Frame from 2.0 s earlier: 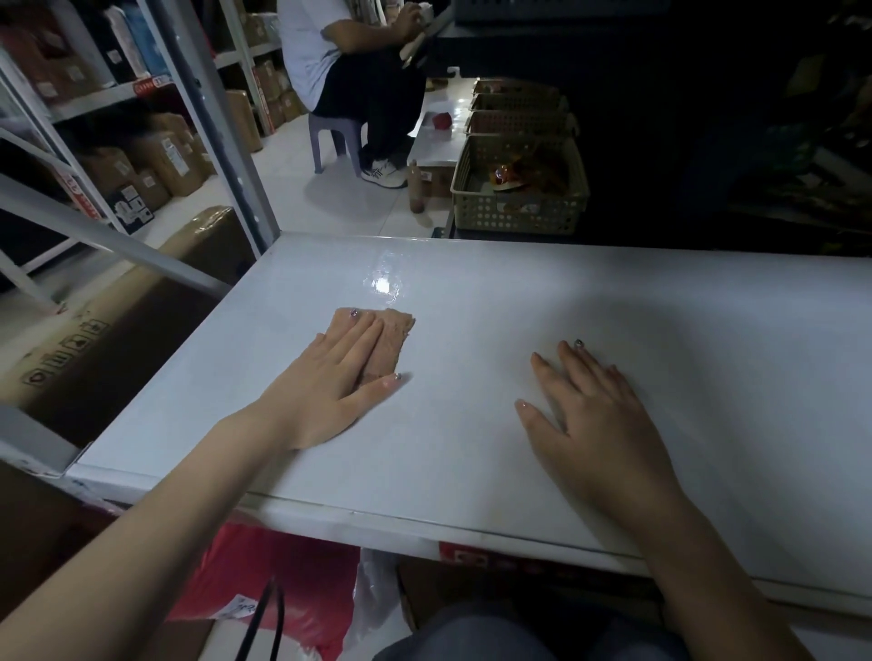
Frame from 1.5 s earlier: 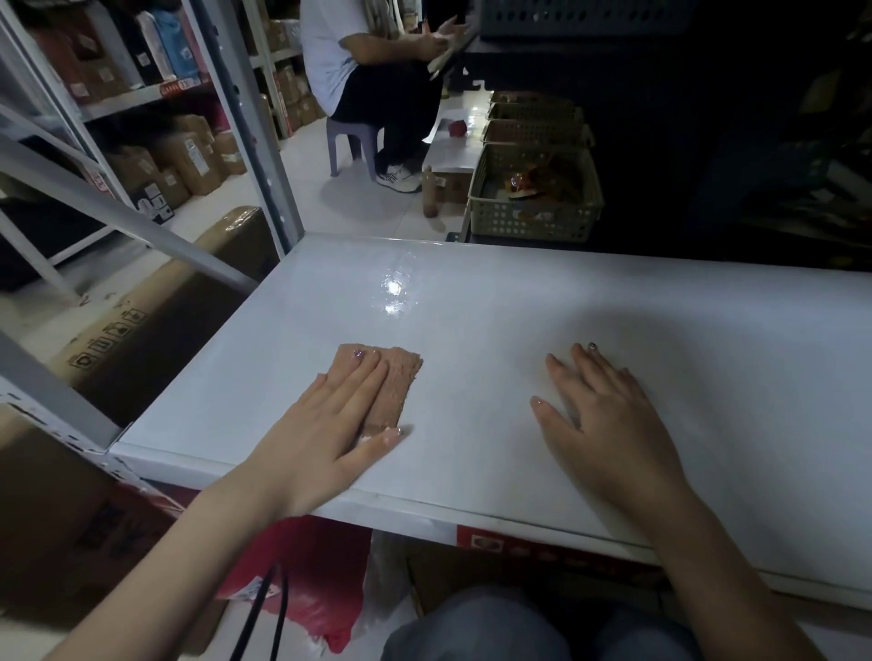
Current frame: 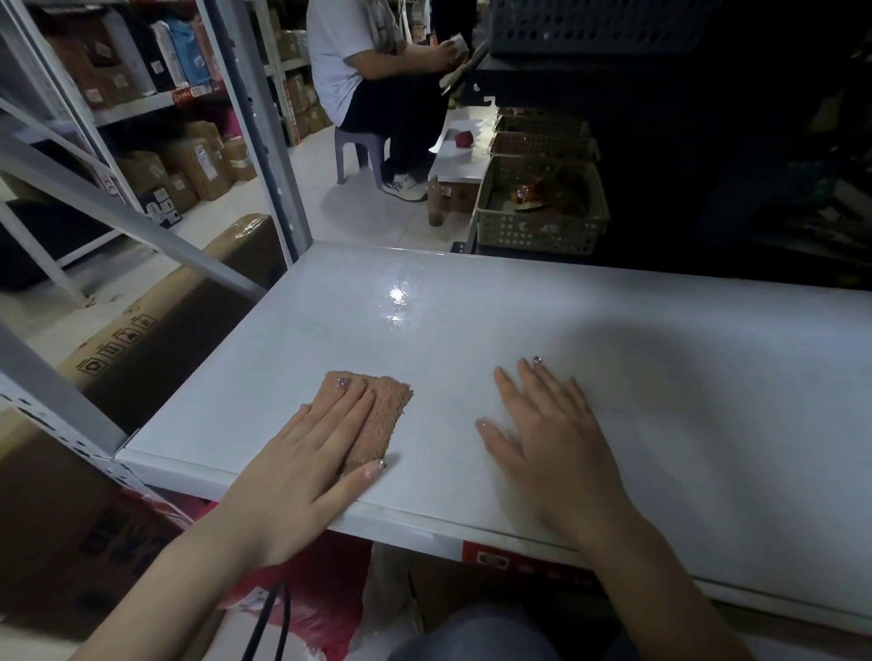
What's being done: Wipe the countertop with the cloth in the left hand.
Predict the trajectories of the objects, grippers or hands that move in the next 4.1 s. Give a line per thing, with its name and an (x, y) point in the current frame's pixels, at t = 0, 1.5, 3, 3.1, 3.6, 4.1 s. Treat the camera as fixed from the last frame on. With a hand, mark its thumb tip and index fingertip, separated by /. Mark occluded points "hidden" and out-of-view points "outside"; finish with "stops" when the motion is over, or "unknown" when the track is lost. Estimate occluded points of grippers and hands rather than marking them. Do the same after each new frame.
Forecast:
folded tan cloth: (361, 416) (393, 309) (407, 257) (407, 258) (402, 270) (396, 286)
left hand: (373, 464)/(371, 381) (415, 337)/(400, 290) (435, 271)/(413, 245) (434, 271)/(411, 245) (428, 283)/(407, 254) (426, 305)/(411, 268)
right hand: (493, 418)/(493, 349) (482, 425)/(496, 394) (479, 424)/(491, 388) (480, 426)/(491, 389) (480, 425)/(494, 391) (482, 426)/(497, 398)

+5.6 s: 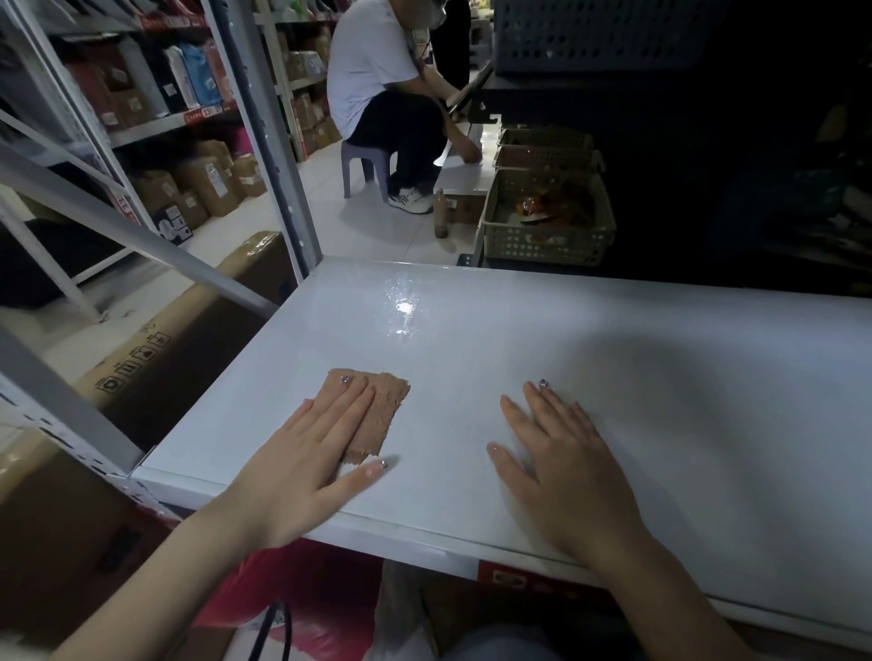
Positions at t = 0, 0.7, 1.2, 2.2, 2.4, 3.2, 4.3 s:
folded tan cloth: (360, 409) (340, 440) (335, 454) (358, 361) (365, 345) (384, 296) (387, 278)
left hand: (379, 463)/(372, 378) (361, 501)/(359, 415) (351, 512)/(352, 429) (378, 384)/(369, 338) (372, 363)/(374, 324) (394, 309)/(390, 281) (397, 289)/(391, 264)
right hand: (507, 445)/(498, 370) (468, 453)/(482, 426) (454, 438)/(461, 381) (460, 446)/(458, 381) (459, 442)/(458, 379) (457, 446)/(467, 409) (457, 447)/(468, 407)

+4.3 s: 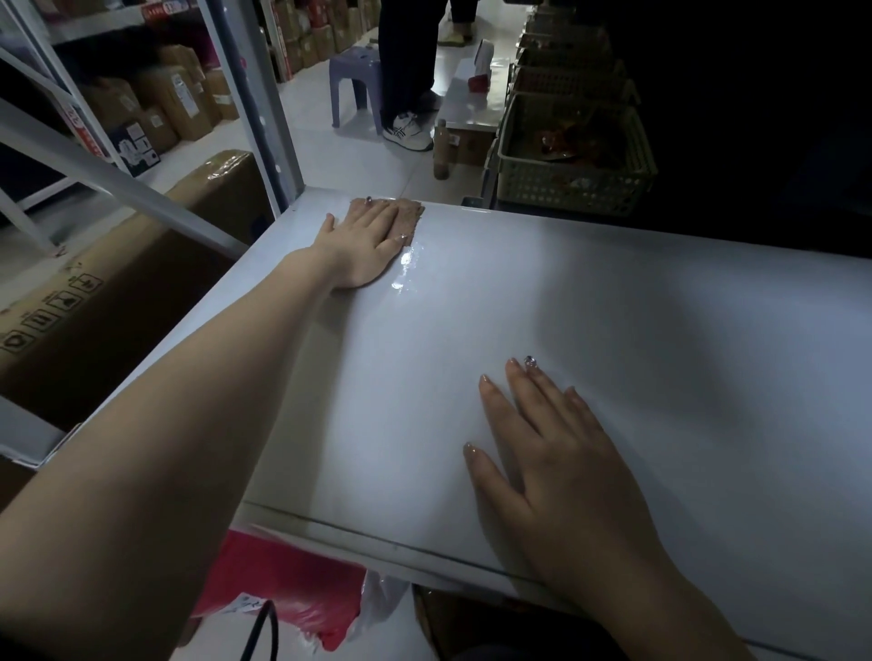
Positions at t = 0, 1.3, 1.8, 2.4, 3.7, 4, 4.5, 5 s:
folded tan cloth: (386, 218) (335, 307) (296, 371) (270, 423) (312, 313) (326, 286) (351, 247) (362, 223)
left hand: (397, 232)/(391, 200) (350, 330)/(348, 277) (299, 418)/(317, 329) (268, 483)/(296, 394) (321, 339)/(327, 275) (343, 306)/(335, 259) (366, 264)/(361, 227) (377, 236)/(368, 203)
right hand: (475, 442)/(486, 387) (485, 452)/(473, 356) (486, 454)/(473, 355) (486, 452)/(475, 356) (476, 441)/(484, 390) (474, 442)/(481, 384) stops

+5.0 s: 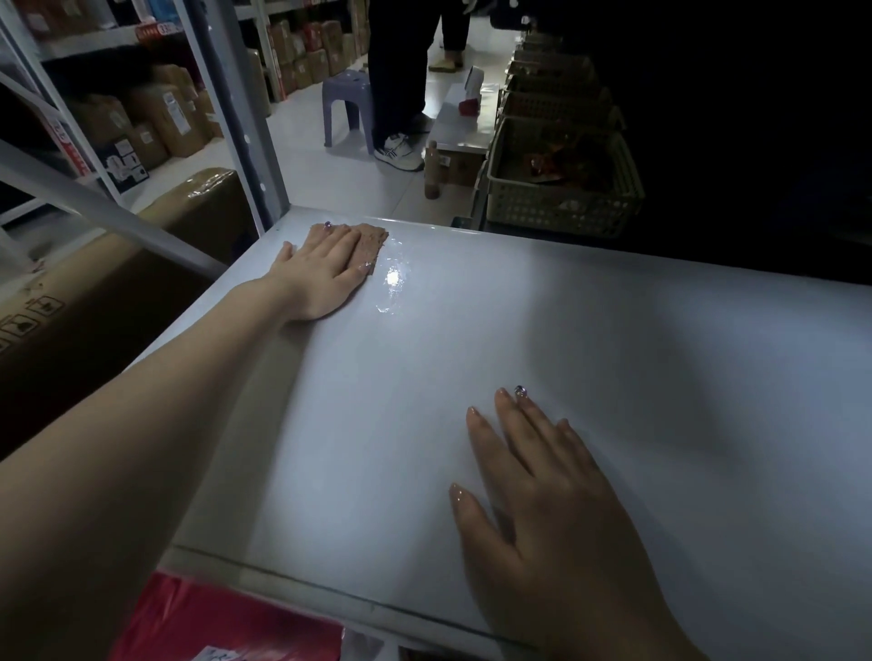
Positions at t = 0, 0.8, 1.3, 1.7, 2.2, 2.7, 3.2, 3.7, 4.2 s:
folded tan cloth: (347, 244) (342, 219) (335, 224) (318, 240) (293, 262) (259, 297) (215, 343) (184, 378) (153, 412)
left hand: (363, 258)/(354, 224) (359, 233)/(351, 202) (352, 237)/(343, 206) (334, 255)/(329, 221) (313, 283)/(308, 240) (272, 322)/(279, 268) (211, 384)/(237, 307) (181, 418)/(204, 353) (143, 466)/(177, 374)
right hand: (458, 484)/(469, 415) (465, 459)/(466, 412) (456, 484)/(467, 413) (460, 485)/(470, 416) (460, 484)/(471, 418) (463, 483)/(474, 423) (463, 483)/(476, 423) (463, 486)/(475, 431) (474, 500)/(465, 394)

